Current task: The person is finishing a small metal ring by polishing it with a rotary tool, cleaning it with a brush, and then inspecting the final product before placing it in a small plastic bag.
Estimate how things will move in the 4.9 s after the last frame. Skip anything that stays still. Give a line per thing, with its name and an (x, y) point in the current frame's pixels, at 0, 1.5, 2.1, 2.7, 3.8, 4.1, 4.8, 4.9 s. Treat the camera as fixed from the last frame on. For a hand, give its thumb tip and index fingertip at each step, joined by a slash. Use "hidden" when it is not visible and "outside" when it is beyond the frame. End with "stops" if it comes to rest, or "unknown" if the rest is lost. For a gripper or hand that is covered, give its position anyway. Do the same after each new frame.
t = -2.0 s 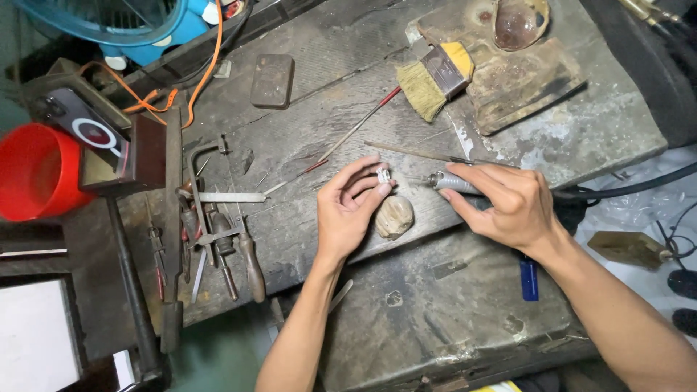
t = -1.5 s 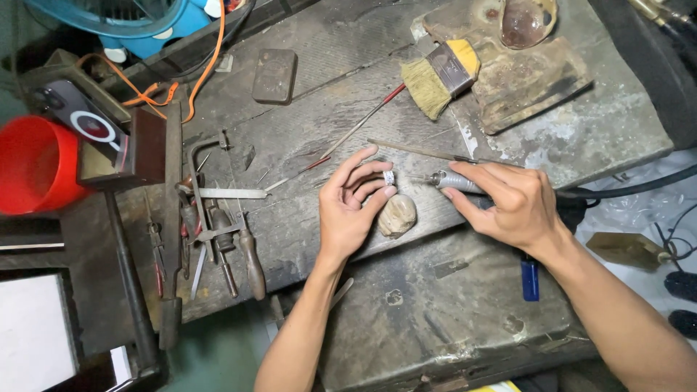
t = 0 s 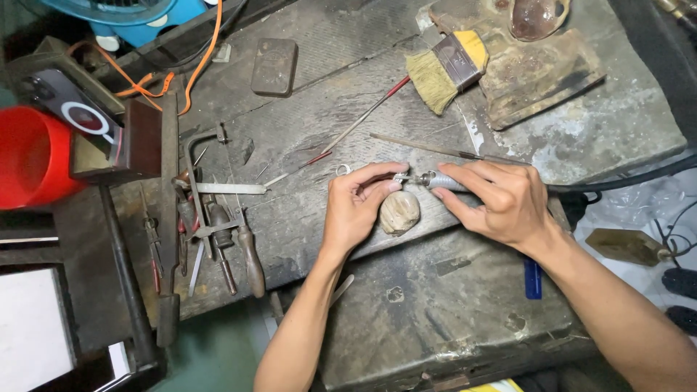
left hand: (399, 183)/(404, 165) (401, 183)/(397, 166) (385, 175)/(397, 156) (401, 183)/(398, 164) stops
right hand: (441, 183)/(440, 171) (436, 184)/(435, 172) (441, 183)/(441, 171) (437, 185)/(437, 172) (440, 187)/(438, 175) (440, 187)/(440, 176) (448, 193)/(448, 183) (449, 192)/(449, 182)

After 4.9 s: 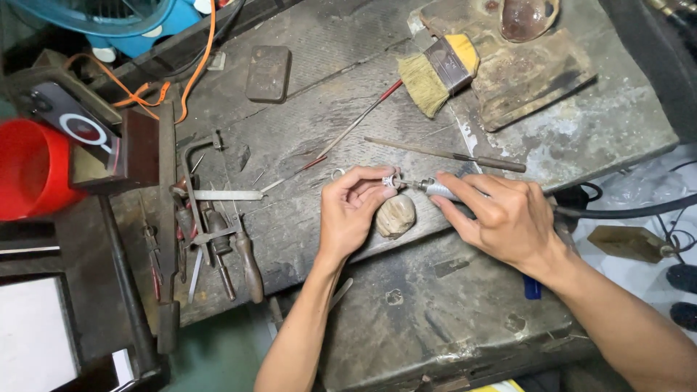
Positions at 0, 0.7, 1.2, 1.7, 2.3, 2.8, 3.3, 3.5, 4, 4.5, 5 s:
right hand: (442, 195)/(441, 185) (439, 198)/(439, 187) (441, 200)/(441, 190) (442, 198)/(444, 187) (441, 199)/(442, 188) (445, 201)/(446, 190) (441, 204)/(442, 191) (442, 201)/(443, 189) (436, 209)/(441, 194) (439, 204)/(444, 192) (448, 201)/(452, 186)

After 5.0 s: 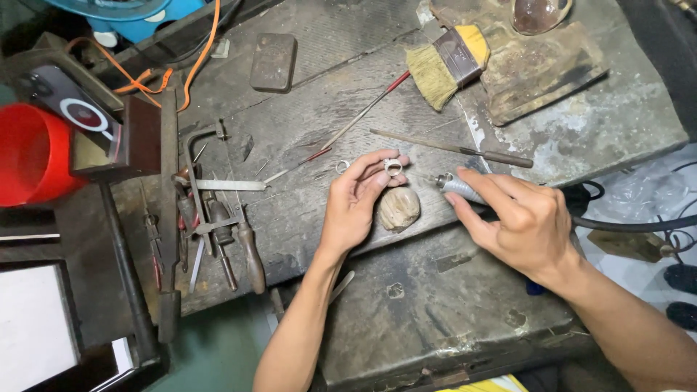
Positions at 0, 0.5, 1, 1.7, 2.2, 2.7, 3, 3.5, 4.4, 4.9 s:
silver patterned ring: (393, 167) (391, 169) (395, 178) (401, 175) (403, 177) (403, 179) (403, 178) (395, 178) (405, 179) (406, 182)
silver rotary tool handpiece: (462, 188) (455, 189) (450, 193) (453, 193) (452, 194) (454, 190) (453, 196) (450, 194) stops
left hand: (389, 174)/(397, 152) (392, 178)/(390, 152) (396, 186)/(392, 173) (400, 183)/(403, 160) (401, 184)/(403, 162) (401, 184)/(405, 169) (402, 184)/(406, 168) (393, 184)/(391, 175) (403, 182)/(413, 167) (403, 184)/(412, 169)
right hand: (455, 195)/(460, 180) (450, 195)/(454, 179) (446, 197)/(450, 183) (449, 198)/(455, 186) (449, 200)/(452, 186) (450, 197)/(456, 181) (447, 202)/(453, 188) stops

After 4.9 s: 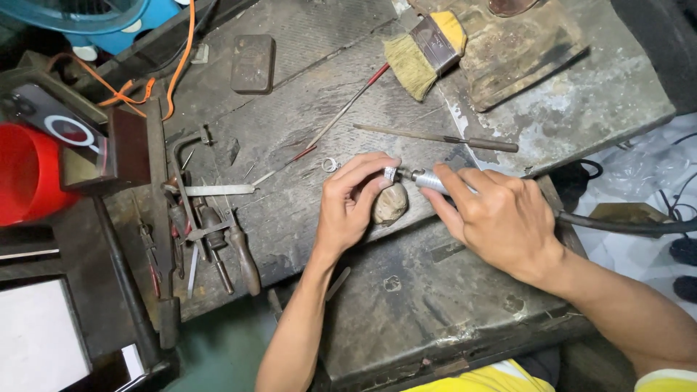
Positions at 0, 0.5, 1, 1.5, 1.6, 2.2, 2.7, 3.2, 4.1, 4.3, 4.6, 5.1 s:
silver patterned ring: (390, 174) (388, 177) (381, 175) (377, 163) (376, 161) (368, 159) (358, 156) (360, 157) (328, 166) (330, 166) (331, 165) (368, 216)
silver patterned ring: (329, 164) (329, 164) (329, 164) (329, 164) hidden hidden hidden hidden (319, 169) (320, 167) (320, 166) (360, 214)
silver rotary tool handpiece: (432, 182) (432, 193) (458, 189) (462, 173) (461, 172) (440, 161) (438, 158) (439, 158) (434, 160) stops
left hand: (387, 177)/(396, 161) (388, 175)/(396, 167) (379, 175)/(385, 169) (377, 173)/(377, 152) (371, 168)/(370, 144) (368, 169)/(364, 142) (356, 164)/(368, 163) (360, 166)/(371, 165) (327, 174)/(332, 159) (330, 173)/(336, 155) (335, 171)/(317, 147) (369, 222)/(354, 222)
right hand: (431, 191)/(437, 171) (428, 201)/(435, 181) (444, 193)/(455, 171) (448, 176)/(458, 151) (447, 174)/(457, 148) (430, 165)/(440, 148) (429, 162)/(438, 144) (429, 164)/(438, 146) (425, 168)/(435, 150) (426, 171)/(433, 150) (437, 94)/(449, 51) (377, 225)/(367, 209)

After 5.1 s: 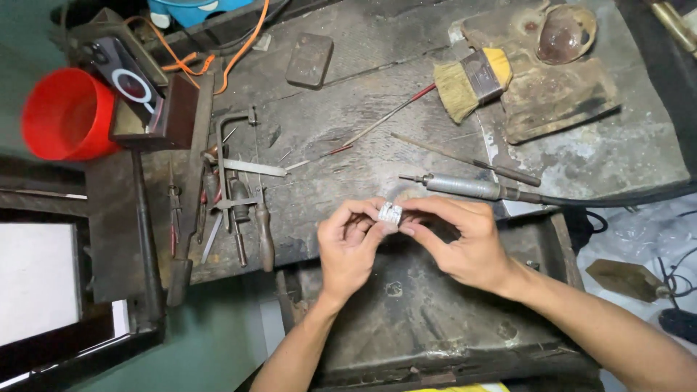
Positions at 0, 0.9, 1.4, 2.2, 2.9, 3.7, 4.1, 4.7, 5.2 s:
silver patterned ring: (394, 215) (402, 231) (384, 231) (389, 234) (391, 239) (374, 244) (381, 233) (385, 245) (390, 244)
silver patterned ring: (386, 212) (392, 231) (375, 232) (382, 233) (380, 238) (361, 238) (366, 234) (372, 251) (373, 252)
yellow-handled paintbrush: (474, 81) (474, 81) (474, 81) (437, 219) (447, 201) (441, 200) (451, 222) (434, 235) (452, 207)
left hand: (392, 221)/(378, 218) (405, 238)/(401, 236) (375, 227)/(376, 237) (389, 239)/(388, 244) (381, 241)/(392, 239) (356, 240)/(380, 250) (388, 246)/(393, 230) (403, 257)/(398, 236) (406, 266)/(405, 246)
right hand: (403, 223)/(398, 207) (410, 233)/(410, 222) (445, 151)/(448, 129) (451, 223)/(466, 199) (443, 215)/(456, 189) (435, 209)/(458, 206) (455, 225)/(473, 224) (435, 242)/(456, 232) (454, 213)/(464, 164)

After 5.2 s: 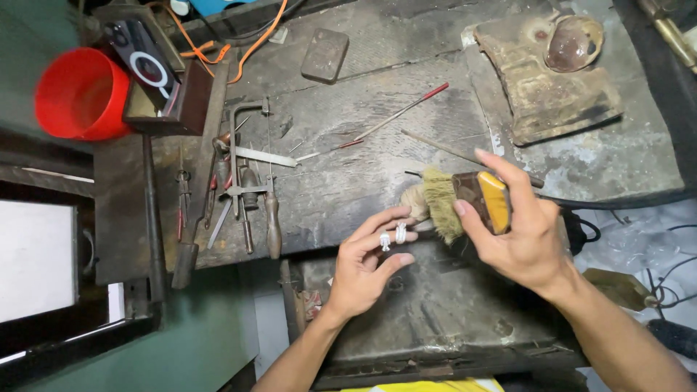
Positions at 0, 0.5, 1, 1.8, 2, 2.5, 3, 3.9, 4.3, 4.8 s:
silver patterned ring: (401, 233) (421, 254) (410, 261) hidden hidden hidden hidden (360, 189) (349, 166) (336, 139)
silver patterned ring: (384, 241) (400, 253) (401, 263) (391, 252) (388, 249) (381, 242) (365, 251) (351, 189) (365, 123) (328, 139)
yellow-handled paintbrush: (463, 200) (429, 235) (423, 232) (420, 262) (413, 272) (400, 295) (424, 264) (492, 160) (434, 132) (448, 231)
left hand: (416, 255)/(415, 236) (405, 255)/(429, 252) (383, 247)/(419, 252) (412, 263)/(428, 254) (402, 272)/(416, 270) (383, 245)/(404, 253) (354, 251)/(382, 239) (385, 198)/(380, 196) (382, 143)/(370, 134) (353, 152)/(348, 143)
right hand: (464, 207)/(478, 159) (425, 263)/(420, 242) (419, 271)/(409, 246) (452, 263)/(456, 237) (455, 269)/(430, 260) (411, 307)/(407, 279) (425, 277)/(437, 254) (501, 161)/(504, 145) (454, 144)/(433, 125) (505, 245)/(457, 221)

